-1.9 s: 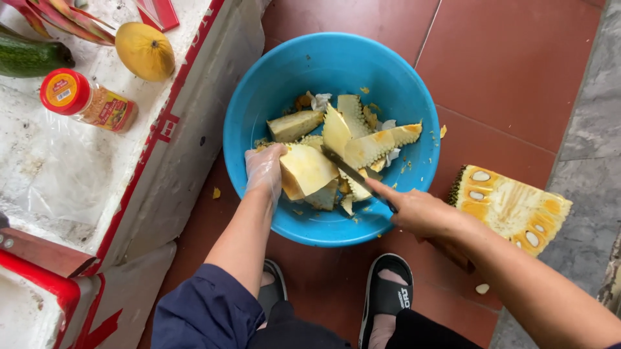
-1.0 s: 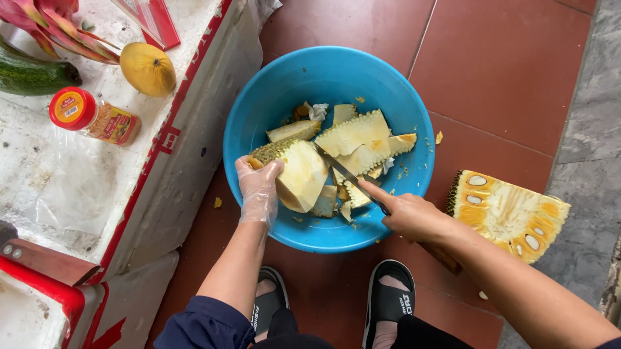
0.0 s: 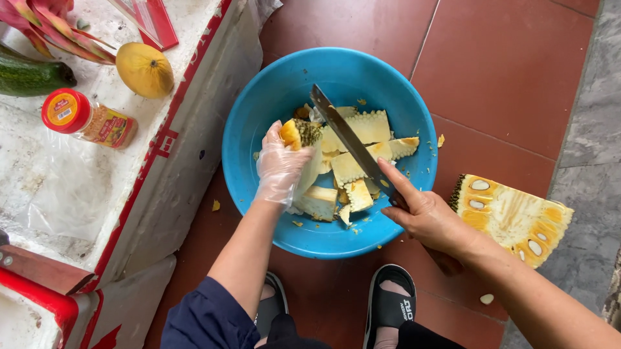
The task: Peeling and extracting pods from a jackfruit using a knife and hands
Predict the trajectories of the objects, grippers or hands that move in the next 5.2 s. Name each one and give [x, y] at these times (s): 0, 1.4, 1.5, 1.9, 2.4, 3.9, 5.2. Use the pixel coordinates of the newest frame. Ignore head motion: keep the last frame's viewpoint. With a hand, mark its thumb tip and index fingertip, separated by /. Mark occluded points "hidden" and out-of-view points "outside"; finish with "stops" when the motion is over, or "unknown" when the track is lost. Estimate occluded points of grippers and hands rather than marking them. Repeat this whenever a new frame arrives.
large knife with wooden handle: [380, 177] [342, 184] [341, 184] [333, 165] [333, 166] [346, 179] [340, 203]
jackfruit wedge: [301, 157] [305, 144] [305, 145] [305, 145] [307, 150] [304, 165] [313, 163]
left hand: [310, 153]/[281, 125] [320, 118]/[291, 114] [306, 112]/[288, 119] [281, 116]/[310, 128] [332, 178]/[307, 146] [311, 177]/[281, 144] [294, 138]/[297, 139]
right hand: [387, 211]/[380, 160] [362, 224]/[348, 195] [362, 224]/[344, 195] [354, 197]/[327, 167] [357, 213]/[339, 174] [353, 207]/[345, 164] [368, 251]/[340, 213]

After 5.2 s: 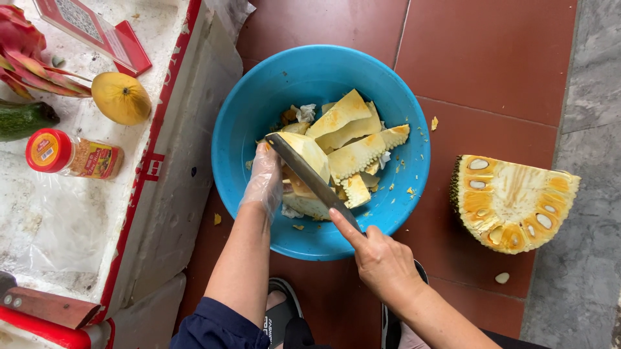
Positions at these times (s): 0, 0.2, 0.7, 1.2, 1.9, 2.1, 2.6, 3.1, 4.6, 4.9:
large knife with wooden handle: [335, 204] [326, 184] [319, 182] [324, 176] [343, 192] [345, 187] [349, 177] [356, 198] [405, 165] [382, 225]
jackfruit wedge: [303, 167] [304, 166] [300, 168] [299, 171] [298, 172] [300, 173] [306, 181] [301, 185] [281, 165] [263, 164]
left hand: [280, 145]/[284, 144] [280, 148]/[283, 139] [288, 149]/[281, 143] [288, 149]/[281, 144] [280, 153]/[277, 151] [283, 157]/[280, 154] [305, 162]/[297, 160] [303, 178]/[294, 151] [287, 189]/[261, 145] [248, 176]/[245, 144]
right hand: [369, 248]/[336, 214] [355, 220]/[321, 187] [341, 210]/[310, 180] [340, 201]/[313, 171] [365, 221]/[334, 188] [348, 189]/[323, 159] [352, 194]/[339, 159] [389, 231]/[354, 199] [407, 192]/[408, 204] [392, 259]/[406, 251]

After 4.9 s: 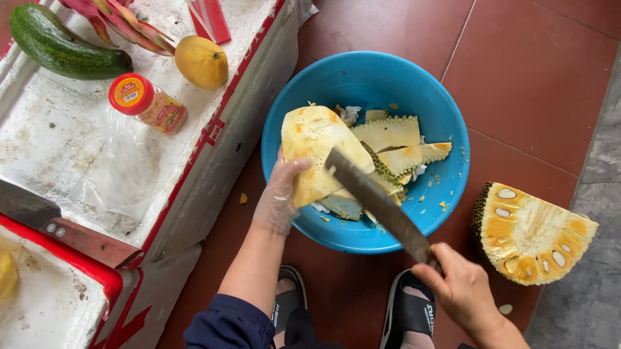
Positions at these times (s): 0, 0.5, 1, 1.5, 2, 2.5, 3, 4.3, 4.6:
large knife with wooden handle: [409, 236] [407, 244] [410, 168] [423, 237] [401, 179] [420, 204] [415, 207] [394, 155] [409, 191]
jackfruit wedge: [320, 153] [320, 150] [349, 165] [327, 150] [353, 173] [325, 166] [329, 171] [345, 180] [335, 173]
left hand: [311, 160]/[302, 132] [309, 150]/[296, 133] [342, 171]/[321, 139] [312, 150]/[308, 138] [341, 175]/[340, 153] [313, 175]/[313, 145] [325, 193]/[319, 156] [333, 201]/[333, 164] [329, 193]/[321, 150]
right hand: [416, 269]/[427, 265] [411, 273]/[441, 273] [410, 193]/[424, 207] [430, 267]/[461, 265] [410, 201]/[422, 208] [435, 235]/[461, 233] [427, 239]/[463, 235] [398, 173]/[414, 183] [417, 220]/[436, 223]

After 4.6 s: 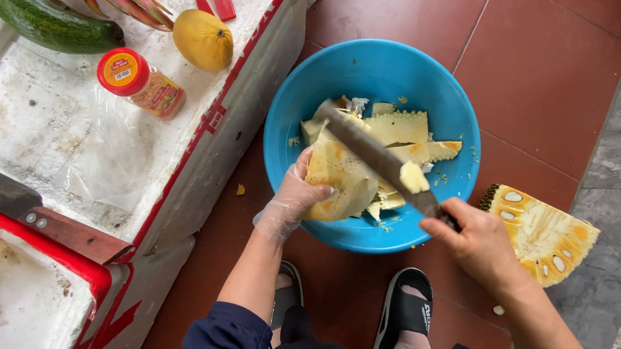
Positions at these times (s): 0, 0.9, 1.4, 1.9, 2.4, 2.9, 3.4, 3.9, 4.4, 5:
large knife with wooden handle: [417, 192] [397, 164] [400, 202] [394, 186] [398, 162] [431, 186] [421, 228] [411, 247] [382, 208] [406, 158]
jackfruit wedge: [342, 171] [349, 170] [338, 164] [336, 167] [350, 172] [293, 161] [301, 166] [299, 168] [310, 170] [342, 197]
left hand: [335, 191]/[328, 145] [344, 197]/[330, 145] [348, 184]/[335, 143] [339, 185]/[324, 145] [348, 191]/[335, 147] [283, 180]/[269, 141] [281, 177]/[284, 139] [279, 178]/[285, 159] [293, 183]/[295, 163] [319, 200]/[330, 174]
right hand: [425, 223]/[443, 226] [401, 171]/[404, 208] [402, 232]/[437, 227] [385, 209]/[421, 209] [399, 174]/[408, 197] [423, 211]/[434, 225] [431, 265]/[437, 271] [417, 283]/[444, 283] [384, 242]/[420, 241] [408, 177]/[421, 201]

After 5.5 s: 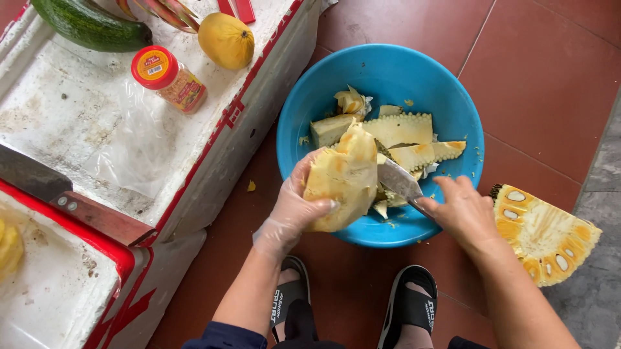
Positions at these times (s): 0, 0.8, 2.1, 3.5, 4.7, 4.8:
large knife with wooden handle: [412, 194] [410, 181] stops
jackfruit wedge: [343, 180] [469, 225] outside hidden hidden hidden
small jackfruit pod piece: [350, 101] [350, 101] [350, 101] [350, 101] [358, 92] [378, 85]
crumpled white tissue: [367, 104] [367, 104] [367, 104] [367, 104] [351, 98] [360, 101]
left hand: [343, 209]/[326, 153] [468, 246]/[520, 292] [514, 257]/[602, 266] [373, 196]/[363, 197] [296, 180]/[291, 166] [307, 177]/[304, 163]
right hand: [421, 199]/[436, 180] [491, 201]/[445, 189] outside unknown

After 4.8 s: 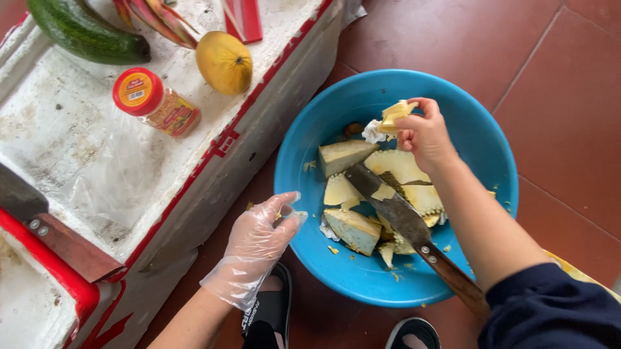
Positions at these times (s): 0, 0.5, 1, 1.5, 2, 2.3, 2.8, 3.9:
small jackfruit pod piece: [396, 116] [439, 173] [462, 176] [402, 194] [389, 205] [389, 207] [394, 214] [395, 200]
crumpled white tissue: [374, 131] [397, 185] [350, 183] [326, 175] stops
left hand: [301, 217]/[301, 198] [391, 201]/[384, 177] [345, 180]/[337, 152] [386, 202]/[380, 177] [381, 213]/[371, 192] [379, 219]/[369, 195] [382, 234]/[379, 193] [389, 220]/[372, 175]
right hand: [394, 124]/[408, 104] [440, 179]/[430, 148] [465, 186]/[449, 140] [402, 204]/[402, 175] [402, 201]/[397, 200] [400, 204]/[396, 202] [404, 193]/[404, 189] [393, 214]/[399, 183]

